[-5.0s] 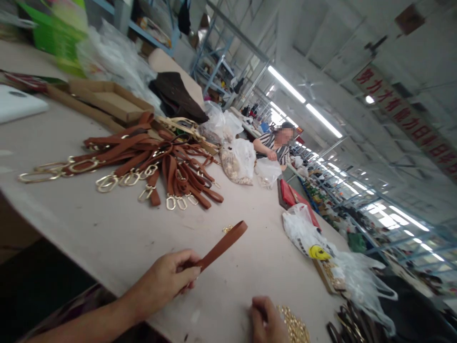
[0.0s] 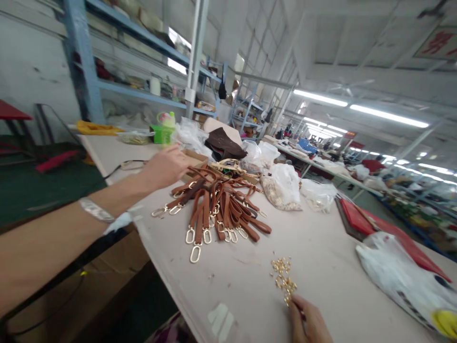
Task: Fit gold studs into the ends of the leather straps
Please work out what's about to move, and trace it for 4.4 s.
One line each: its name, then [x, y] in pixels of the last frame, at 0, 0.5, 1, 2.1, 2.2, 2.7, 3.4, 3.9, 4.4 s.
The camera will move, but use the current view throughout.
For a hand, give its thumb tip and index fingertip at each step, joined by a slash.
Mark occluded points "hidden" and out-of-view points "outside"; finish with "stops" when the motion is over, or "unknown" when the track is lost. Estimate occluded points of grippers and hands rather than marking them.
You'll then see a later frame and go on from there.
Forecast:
brown leather strap with gold clasp: [198, 170] [251, 264] [266, 290] [283, 321] [288, 325] outside [275, 319] [282, 324] [289, 320]
left hand: [194, 172]/[195, 172] [251, 274]/[255, 263] [256, 296]/[263, 300] outside outside outside [271, 338]/[267, 337] outside [262, 337]/outside
right hand: [289, 307]/[288, 300] [296, 305]/[293, 300] [282, 309]/[279, 309] outside outside outside outside outside outside

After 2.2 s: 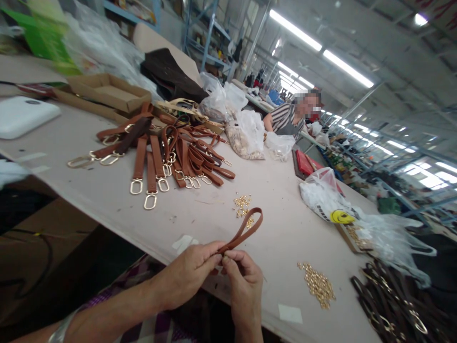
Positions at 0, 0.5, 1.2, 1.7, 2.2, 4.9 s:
brown leather strap with gold clasp: [238, 236] [247, 250] [229, 236] [234, 237] [239, 233] hidden
left hand: [225, 256]/[240, 249] [219, 270]/[236, 259] [224, 247]/[223, 248] [218, 253]/[218, 257] [216, 249]/[220, 253] [129, 177]/[124, 180]
right hand: [224, 257]/[221, 258] [228, 264]/[233, 264] [301, 261]/[296, 256] [286, 256]/[285, 251] [226, 259]/[226, 254] [253, 231]/[252, 229]

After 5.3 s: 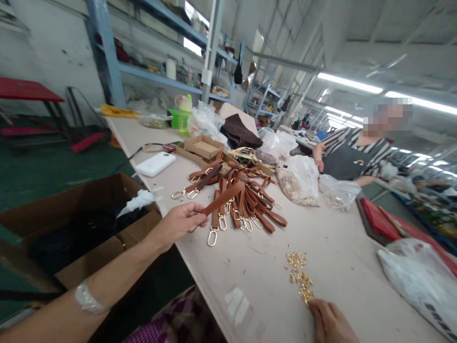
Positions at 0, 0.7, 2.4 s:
brown leather strap with gold clasp: [218, 202] [277, 280] [308, 307]
left hand: [207, 216]/[206, 215] [266, 287]/[273, 295] [288, 320]/[280, 323]
right hand: [315, 315]/[304, 309] [281, 320]/[279, 319] outside

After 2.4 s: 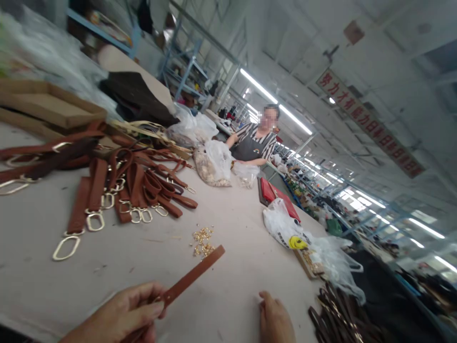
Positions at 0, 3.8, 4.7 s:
brown leather strap with gold clasp: [79, 210] [41, 221] [169, 278]
left hand: [168, 303]/[164, 310] [8, 259]/[47, 247] [138, 316]/[166, 295]
right hand: [267, 306]/[259, 297] [206, 272]/[207, 278] [146, 313]/[143, 313]

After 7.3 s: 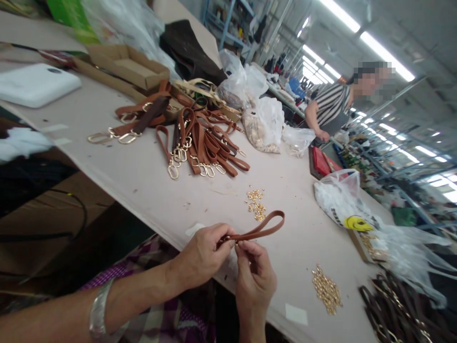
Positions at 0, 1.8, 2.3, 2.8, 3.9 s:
brown leather strap with gold clasp: [253, 232] [275, 265] hidden hidden hidden
brown leather strap with gold clasp: [125, 129] [125, 129] [130, 120] [146, 131] hidden
left hand: [232, 241]/[236, 246] [242, 279]/[251, 277] [141, 134]/[135, 134] [144, 142]/[140, 144] unknown

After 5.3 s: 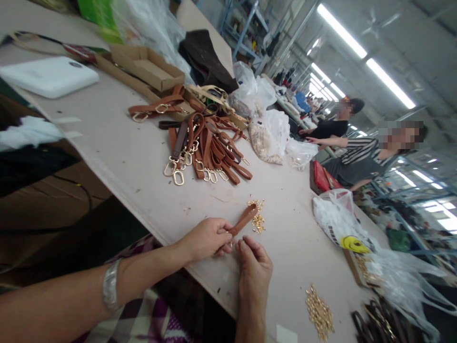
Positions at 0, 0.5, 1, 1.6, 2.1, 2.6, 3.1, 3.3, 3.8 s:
brown leather strap with gold clasp: [240, 224] [240, 219] [236, 218] [244, 227] [252, 231] [277, 265] [268, 260] [265, 259] [261, 252]
left hand: [235, 239]/[236, 237] [233, 234]/[234, 233] [231, 233]/[232, 233] [232, 244]/[243, 242] [235, 247]/[246, 244] unknown
right hand: [242, 242]/[244, 238] [237, 241]/[233, 237] [228, 247]/[224, 240] [237, 245]/[233, 244] [237, 246]/[237, 250] [247, 264]/[261, 255] [318, 297]/[317, 286] [314, 294]/[310, 283] [293, 281]/[295, 280]

